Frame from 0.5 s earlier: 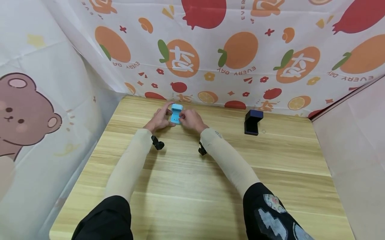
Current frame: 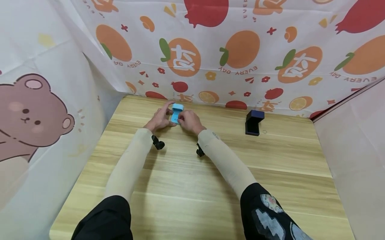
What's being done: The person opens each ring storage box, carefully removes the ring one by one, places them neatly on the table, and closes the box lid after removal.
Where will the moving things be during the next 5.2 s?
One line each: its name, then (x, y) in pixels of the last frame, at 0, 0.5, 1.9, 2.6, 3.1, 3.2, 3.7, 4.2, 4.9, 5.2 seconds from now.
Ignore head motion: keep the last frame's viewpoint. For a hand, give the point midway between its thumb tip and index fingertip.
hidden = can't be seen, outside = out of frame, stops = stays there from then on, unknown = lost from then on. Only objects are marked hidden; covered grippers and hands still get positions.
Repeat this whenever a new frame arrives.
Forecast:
right hand: (167, 120) (167, 119) (166, 119) (166, 118) (169, 116) (169, 116) (176, 113) (183, 115) (190, 120) (189, 120)

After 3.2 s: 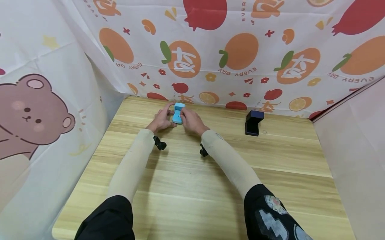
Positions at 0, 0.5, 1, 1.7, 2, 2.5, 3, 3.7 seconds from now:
left hand: (165, 113) (165, 113) (165, 113) (165, 113) (165, 113) (155, 107) (154, 79) (190, 82)
right hand: (170, 116) (177, 113) (184, 115) (191, 121) (190, 120) (193, 116) (196, 92) (206, 77)

